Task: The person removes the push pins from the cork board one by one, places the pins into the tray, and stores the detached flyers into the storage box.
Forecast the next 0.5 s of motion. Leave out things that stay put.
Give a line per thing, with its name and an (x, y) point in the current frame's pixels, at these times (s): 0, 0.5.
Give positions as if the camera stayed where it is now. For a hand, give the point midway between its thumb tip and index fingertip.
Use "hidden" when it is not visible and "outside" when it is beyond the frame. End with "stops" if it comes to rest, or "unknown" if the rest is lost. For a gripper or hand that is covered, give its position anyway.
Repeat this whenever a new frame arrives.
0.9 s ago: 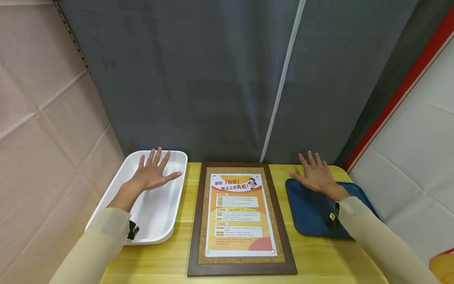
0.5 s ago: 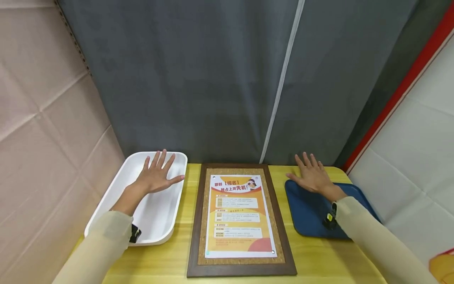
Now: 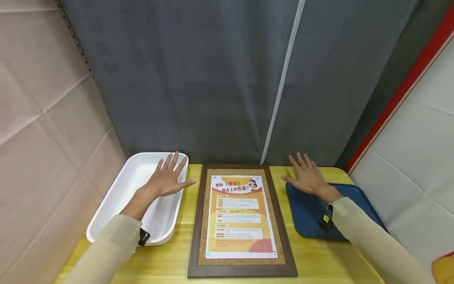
left hand: (188, 170) (199, 174)

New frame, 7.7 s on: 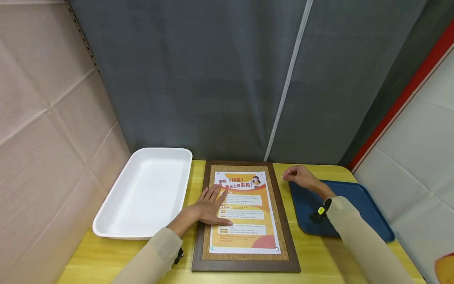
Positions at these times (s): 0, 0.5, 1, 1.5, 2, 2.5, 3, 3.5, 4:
pale pink push pin: (284, 179) (291, 180) (298, 183) (300, 185) (300, 187) (300, 186) (300, 187) (300, 187) hidden
right hand: (284, 179) (293, 181) (299, 185) (303, 188) (302, 188) (303, 187) (298, 182) (286, 178) (271, 176)

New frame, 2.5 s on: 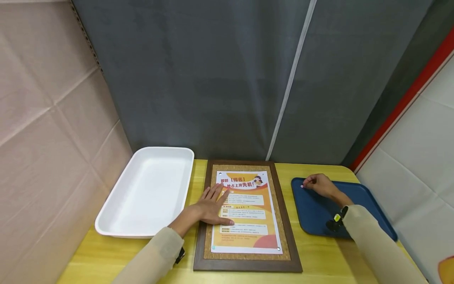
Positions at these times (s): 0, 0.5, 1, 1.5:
right hand: (305, 187) (300, 182) (288, 178) (273, 175)

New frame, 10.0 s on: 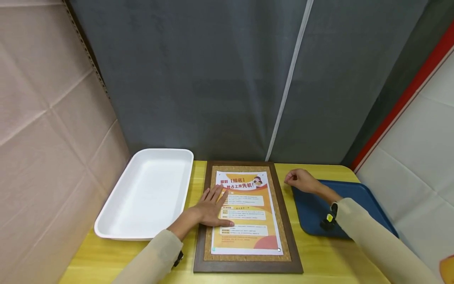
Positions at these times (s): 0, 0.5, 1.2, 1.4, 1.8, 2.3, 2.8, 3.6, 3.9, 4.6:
black push pin: (286, 182) (299, 185) (305, 187) (305, 187) (306, 187) (306, 184) hidden hidden hidden hidden
right hand: (287, 183) (300, 186) (307, 189) (307, 189) (308, 189) (307, 185) (302, 186) (287, 199) (283, 209) (278, 241)

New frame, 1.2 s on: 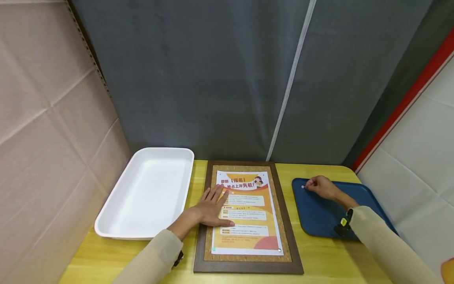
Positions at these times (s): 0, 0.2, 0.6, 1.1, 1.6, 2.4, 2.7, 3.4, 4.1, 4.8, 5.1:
right hand: (308, 189) (308, 190) (309, 190) (308, 186) (303, 186) (288, 200) (284, 209) (278, 241) (280, 251) stops

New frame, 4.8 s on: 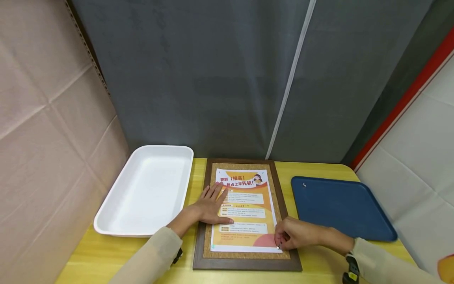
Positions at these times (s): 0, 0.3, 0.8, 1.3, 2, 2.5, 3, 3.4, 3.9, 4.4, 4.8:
black push pin: (279, 248) (278, 247) (278, 247) (279, 249) (279, 245) (279, 237) (283, 229) (287, 219) (291, 208) (300, 199) (305, 195)
right hand: (280, 250) (280, 251) (280, 251) (281, 253) (281, 249) (283, 241) (285, 232) (288, 221) (294, 210) (303, 200) (307, 196)

